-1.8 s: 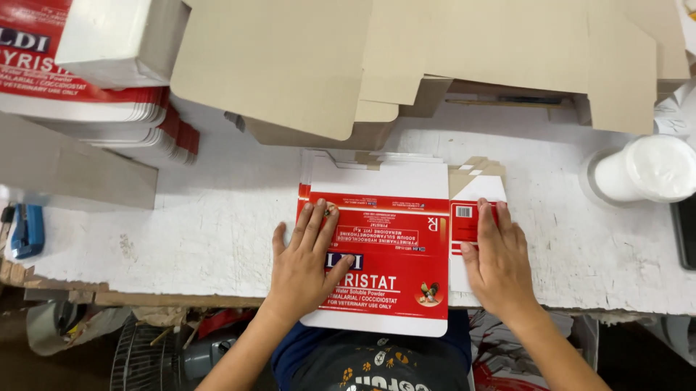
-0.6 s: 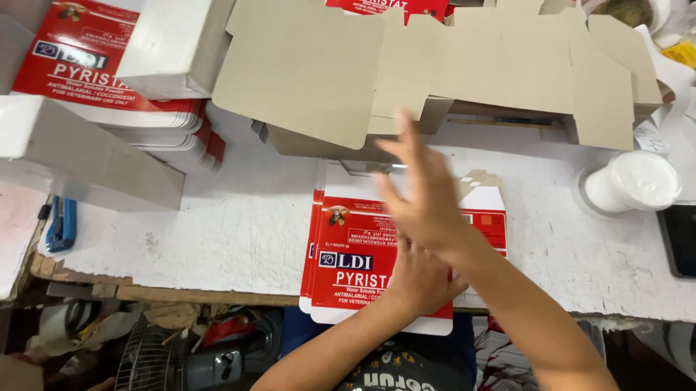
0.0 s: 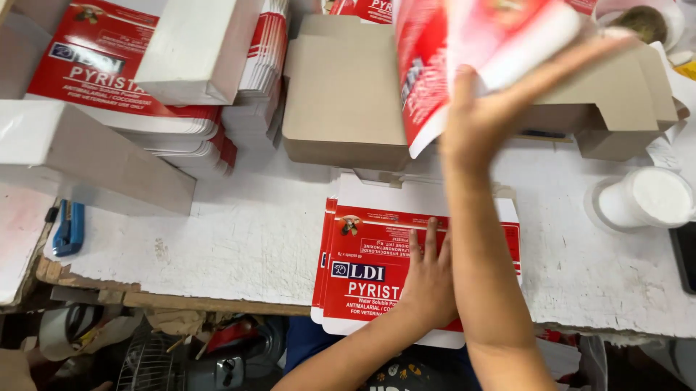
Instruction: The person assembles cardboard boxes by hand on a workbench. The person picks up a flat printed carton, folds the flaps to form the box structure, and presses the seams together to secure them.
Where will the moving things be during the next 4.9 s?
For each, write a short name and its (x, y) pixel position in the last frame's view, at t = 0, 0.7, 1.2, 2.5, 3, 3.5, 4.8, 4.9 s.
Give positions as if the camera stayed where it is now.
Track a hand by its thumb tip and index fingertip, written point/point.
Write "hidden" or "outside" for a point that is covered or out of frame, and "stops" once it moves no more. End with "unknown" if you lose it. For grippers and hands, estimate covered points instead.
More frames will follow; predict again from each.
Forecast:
red and white Pyristat carton: (478, 49) (477, 95) (409, 261) (413, 253) (414, 256) (411, 255) (412, 250) (413, 250)
left hand: (472, 289)/(468, 236) (478, 283)/(476, 240) (487, 305)/(488, 272) (373, 263)/(354, 206) (373, 263)/(355, 211) (397, 348)/(383, 260) (398, 336)/(387, 265) (397, 337)/(388, 265)
right hand: (478, 83)/(581, 64) (495, 152)/(483, 103) (465, 305)/(456, 236) (499, 272)/(512, 224) (498, 272)/(513, 222) (627, 228)/(670, 209) (486, 240)/(475, 226) (479, 235)/(468, 219)

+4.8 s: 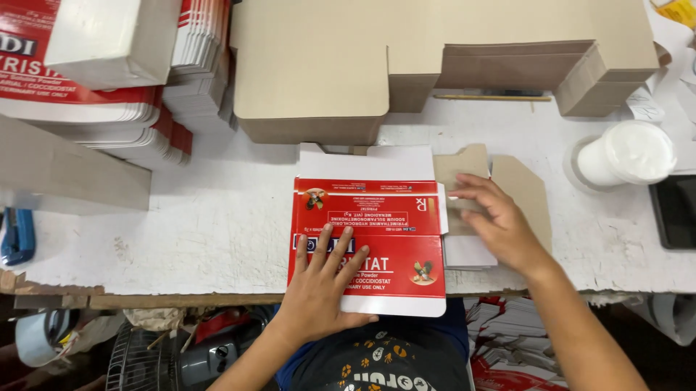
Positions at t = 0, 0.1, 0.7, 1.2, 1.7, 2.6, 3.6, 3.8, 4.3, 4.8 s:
red and white Pyristat carton: (430, 29) (430, 29) (430, 29) (430, 29) (430, 29) (430, 29) (430, 29) (430, 29) (428, 26) (362, 2)
left hand: (378, 319)/(362, 248) (377, 320)/(363, 248) (378, 319)/(362, 248) (377, 319)/(362, 247) (373, 323)/(361, 249) (418, 238)/(408, 205) (442, 244)/(435, 191) (447, 247)/(437, 193) (444, 243)/(433, 193) (442, 245)/(437, 201)
right hand: (465, 214)/(453, 199) (457, 209)/(446, 192) (462, 206)/(444, 195) (512, 219)/(510, 190) (454, 227)/(473, 185) (450, 232)/(464, 188) (404, 178)/(425, 109) (294, 121)/(273, 59) (298, 129)/(265, 55) (359, 28)/outside

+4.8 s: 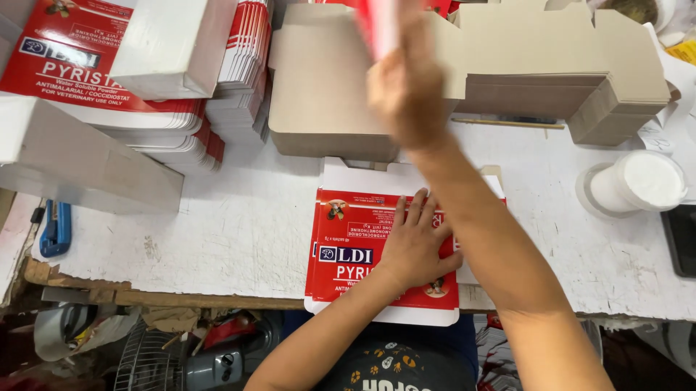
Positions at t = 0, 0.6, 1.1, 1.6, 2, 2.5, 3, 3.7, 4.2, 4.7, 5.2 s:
red and white Pyristat carton: (402, 239) (400, 238) (393, 284) hidden hidden hidden hidden hidden hidden hidden hidden
red and white Pyristat carton: (397, 27) (503, 66) (434, 189) (405, 239) (413, 230) stops
left hand: (459, 256)/(456, 213) (460, 254)/(462, 210) (459, 263)/(462, 242) (470, 293)/(468, 278) (477, 298)/(473, 289) (379, 249)/(362, 200) (373, 249)/(357, 204) stops
right hand: (394, 50)/outside (506, 119)/(539, 42) (451, 248)/(421, 208) (485, 241)/(485, 197) (487, 245)/(496, 200) (481, 248)/(506, 193) (478, 248)/(505, 190) (479, 224)/(466, 200) (477, 217)/(461, 198) (482, 258)/(466, 235) (555, 224)/(571, 192)

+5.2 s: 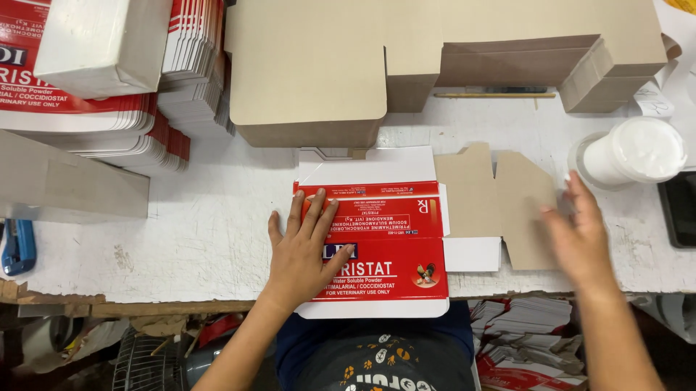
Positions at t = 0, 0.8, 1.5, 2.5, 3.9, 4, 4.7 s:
red and white Pyristat carton: (430, 28) (430, 28) (430, 28) (405, 1) (390, 231) (391, 234) (395, 229)
left hand: (351, 248)/(332, 202) (351, 247)/(333, 202) (452, 241)/(447, 198) (452, 248)/(445, 204) (480, 330)/(472, 293) (482, 356)/(473, 321) (453, 340)/(443, 316)
right hand: (542, 210)/(558, 175) (453, 237)/(470, 192) (457, 226)/(472, 180) (412, 12)/outside (462, 237)/(463, 185) (468, 231)/(467, 188) (471, 241)/(488, 194)

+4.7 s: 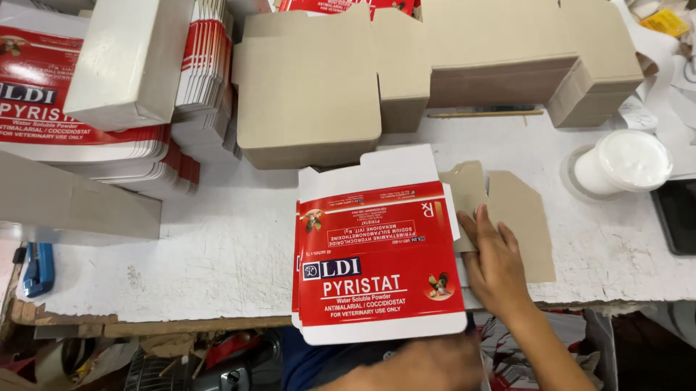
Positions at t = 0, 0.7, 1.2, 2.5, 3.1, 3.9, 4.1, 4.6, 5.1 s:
left hand: (456, 346)/(445, 323) (347, 260)/(327, 215) (348, 261)/(327, 216) (379, 345)/(359, 267) (383, 344)/(361, 267) (381, 340)/(362, 268) (378, 338)/(362, 268) (379, 340)/(361, 267) (375, 335)/(354, 253)
right hand: (470, 250)/(483, 204) (471, 253)/(487, 199) (487, 245)/(518, 190) (626, 207)/(610, 193) (463, 229)/(448, 216) (546, 237)/(541, 207) (565, 236)/(560, 189) (455, 248)/(472, 202) (453, 246)/(465, 203)

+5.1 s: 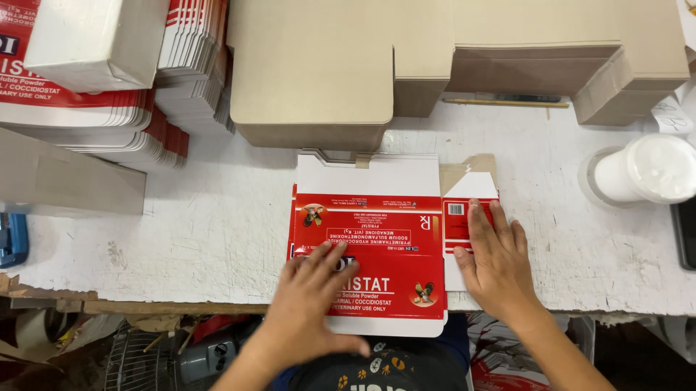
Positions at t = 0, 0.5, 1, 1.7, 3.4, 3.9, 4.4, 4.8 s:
red and white Pyristat carton: (389, 243) (391, 245) (385, 243) (388, 245) (395, 303) hidden hidden hidden
red and white Pyristat carton: (439, 30) (439, 30) (439, 30) (441, 27) (390, 195) (393, 227) (394, 232) (393, 237)
left hand: (367, 341)/(350, 251) (349, 264)/(321, 205) (447, 255)/(449, 212) (449, 258)/(444, 218) (440, 348)/(437, 310) unknown
right hand: (456, 250)/(474, 205) (458, 251)/(476, 206) (458, 246)/(483, 191) (308, 138)/(272, 61) (474, 212)/(474, 165) (477, 242)/(490, 207) (468, 245)/(504, 205) (470, 255)/(505, 206)

